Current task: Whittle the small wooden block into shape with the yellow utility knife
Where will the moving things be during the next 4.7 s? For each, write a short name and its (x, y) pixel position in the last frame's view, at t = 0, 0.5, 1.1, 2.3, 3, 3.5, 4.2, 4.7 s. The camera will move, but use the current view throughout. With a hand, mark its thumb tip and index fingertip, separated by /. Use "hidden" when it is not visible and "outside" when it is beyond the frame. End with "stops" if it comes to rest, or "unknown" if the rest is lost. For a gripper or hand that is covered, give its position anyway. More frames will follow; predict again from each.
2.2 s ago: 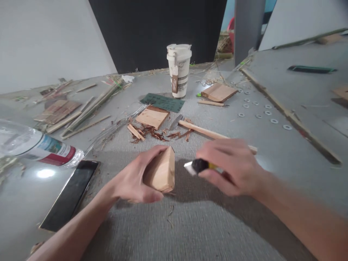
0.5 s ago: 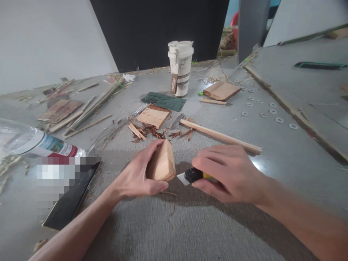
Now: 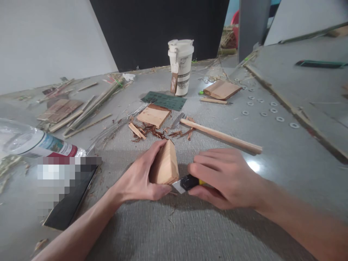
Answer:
small carved wooden block: (165, 165) (166, 165) (167, 166) (163, 158) (165, 161) (163, 158) (165, 159) (165, 163)
yellow and black utility knife: (199, 181) (199, 181) (199, 183) (197, 172) (197, 176) (198, 170) (196, 174) (201, 180)
left hand: (169, 187)/(169, 145) (168, 188)/(170, 146) (171, 192)/(171, 145) (172, 178)/(166, 142) (173, 181)/(169, 146) (170, 174)/(166, 143) (171, 176)/(168, 144) (174, 188)/(169, 142)
right hand: (189, 193)/(199, 182) (189, 192)/(198, 181) (187, 194)/(198, 184) (186, 179)/(198, 174) (184, 184)/(196, 176) (188, 173)/(197, 168) (183, 182)/(195, 177) (186, 191)/(198, 175)

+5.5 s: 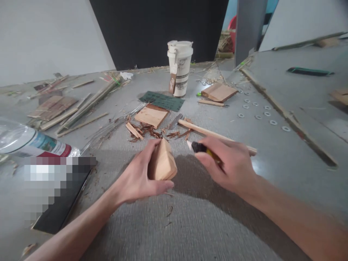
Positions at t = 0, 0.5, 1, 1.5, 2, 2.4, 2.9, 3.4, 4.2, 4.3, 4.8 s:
small carved wooden block: (164, 162) (161, 155) (161, 159) (165, 163) (162, 159) (163, 159) (160, 155) (163, 157) (163, 156) (163, 156) (171, 168)
yellow and black utility knife: (208, 151) (190, 172) (190, 173) (216, 140) (194, 172) (195, 170) (202, 159) (193, 168) (194, 165) (195, 165) (216, 135)
left hand: (171, 182)/(165, 144) (167, 175)/(162, 141) (168, 178)/(163, 143) (175, 186)/(164, 144) (171, 177)/(161, 145) (173, 177)/(161, 147) (170, 168)/(154, 141) (172, 171)/(157, 144) (174, 169)/(158, 142) (174, 169)/(160, 144) (183, 188)/(167, 152)
right hand: (196, 154)/(200, 154) (178, 181)/(188, 174) (178, 182)/(189, 174) (206, 141)/(210, 143) (183, 181)/(193, 175) (183, 178)/(193, 172) (193, 161)/(199, 156) (183, 174)/(193, 169) (185, 169)/(192, 164) (184, 170)/(192, 164) (207, 136)/(213, 140)

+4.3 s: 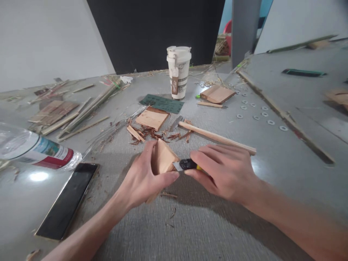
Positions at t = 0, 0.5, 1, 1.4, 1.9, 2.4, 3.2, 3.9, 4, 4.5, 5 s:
small carved wooden block: (165, 158) (173, 169) (168, 164) (168, 164) (179, 183) (165, 160) (166, 161) (164, 162) (164, 160) (165, 161) (167, 163)
yellow and black utility knife: (197, 166) (216, 136) (204, 166) (200, 173) (226, 130) (205, 165) (198, 169) (211, 146) (207, 159) (197, 173) (200, 172)
left hand: (176, 170)/(162, 146) (186, 188)/(168, 153) (178, 179)/(167, 151) (177, 178)/(168, 151) (185, 204)/(172, 156) (175, 173)/(162, 145) (178, 174)/(164, 147) (175, 178)/(165, 147) (173, 174)/(164, 146) (173, 176)/(166, 147) (173, 179)/(166, 149)
right hand: (187, 171)/(194, 164) (208, 137)/(214, 141) (193, 171)/(199, 165) (189, 180)/(199, 174) (213, 135)/(218, 140) (193, 171)/(199, 166) (188, 175)/(197, 171) (203, 145)/(206, 148) (196, 161)/(198, 158) (186, 180)/(196, 176) (188, 180)/(197, 173)

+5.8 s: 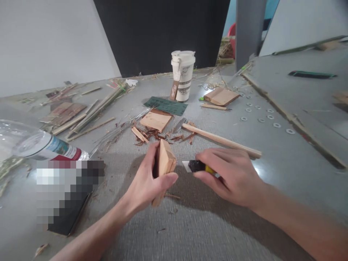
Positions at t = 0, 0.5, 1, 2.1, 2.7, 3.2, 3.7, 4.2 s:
small carved wooden block: (165, 162) (170, 164) (171, 165) (170, 164) (170, 165) (182, 177) (169, 167) (172, 167)
yellow and black utility knife: (206, 167) (202, 175) (209, 173) (202, 173) (205, 170) (229, 130) (205, 169) (201, 180)
left hand: (174, 172)/(167, 147) (180, 179)/(172, 149) (180, 182)/(167, 147) (181, 176)/(171, 152) (181, 178)/(169, 150) (196, 202)/(177, 160) (181, 177)/(172, 153) (181, 181)/(175, 156)
right hand: (195, 174)/(201, 168) (191, 183)/(200, 177) (194, 182)/(203, 170) (191, 179)/(200, 177) (192, 178)/(200, 166) (219, 129)/(224, 136) (194, 173)/(199, 169) (189, 188)/(197, 182)

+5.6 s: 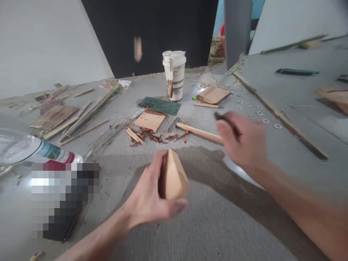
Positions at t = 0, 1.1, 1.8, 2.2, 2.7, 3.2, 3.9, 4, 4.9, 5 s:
small carved wooden block: (175, 176) (163, 165) (161, 164) (163, 163) (165, 165) (167, 168) (172, 175) (163, 166) stops
yellow and black utility knife: (227, 123) (195, 175) (197, 170) (197, 173) (197, 174) (201, 173) (228, 118) (209, 134) (193, 171) (194, 171)
left hand: (184, 202)/(173, 159) (172, 180)/(163, 152) (172, 179)/(160, 148) (172, 178)/(162, 148) (175, 181)/(164, 151) (179, 184)/(162, 150) (184, 201)/(169, 155) (175, 187)/(163, 150) (173, 179)/(163, 149) (174, 178)/(163, 150)
right hand: (215, 125)/(218, 133) (185, 183)/(194, 172) (185, 178)/(193, 167) (186, 183)/(193, 172) (186, 184)/(193, 172) (191, 183)/(196, 167) (222, 117)/(222, 125) (204, 134)/(206, 137) (182, 181)/(189, 171) (183, 179)/(189, 169)

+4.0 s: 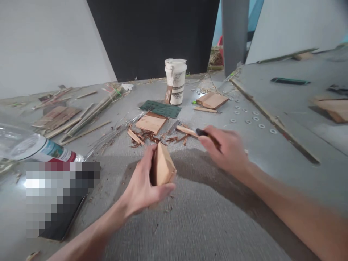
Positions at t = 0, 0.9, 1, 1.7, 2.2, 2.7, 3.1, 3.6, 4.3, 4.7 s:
small carved wooden block: (164, 165) (164, 163) (164, 163) (169, 181) (165, 171) (162, 162) stops
yellow and black utility knife: (209, 137) (193, 171) (194, 170) (238, 119) (200, 164) (200, 167) (200, 167) (201, 165) (196, 167) (190, 176)
left hand: (175, 185)/(164, 150) (174, 177)/(165, 150) (174, 176)/(165, 150) (177, 211)/(172, 156) unknown
right hand: (204, 136)/(206, 140) (183, 179)/(188, 170) (183, 177)/(189, 169) (226, 119)/(226, 126) (192, 171)/(194, 166) (191, 173)/(194, 169) (191, 175)/(194, 169) (193, 171)/(193, 166) (192, 171)/(192, 173) (184, 185)/(185, 176)

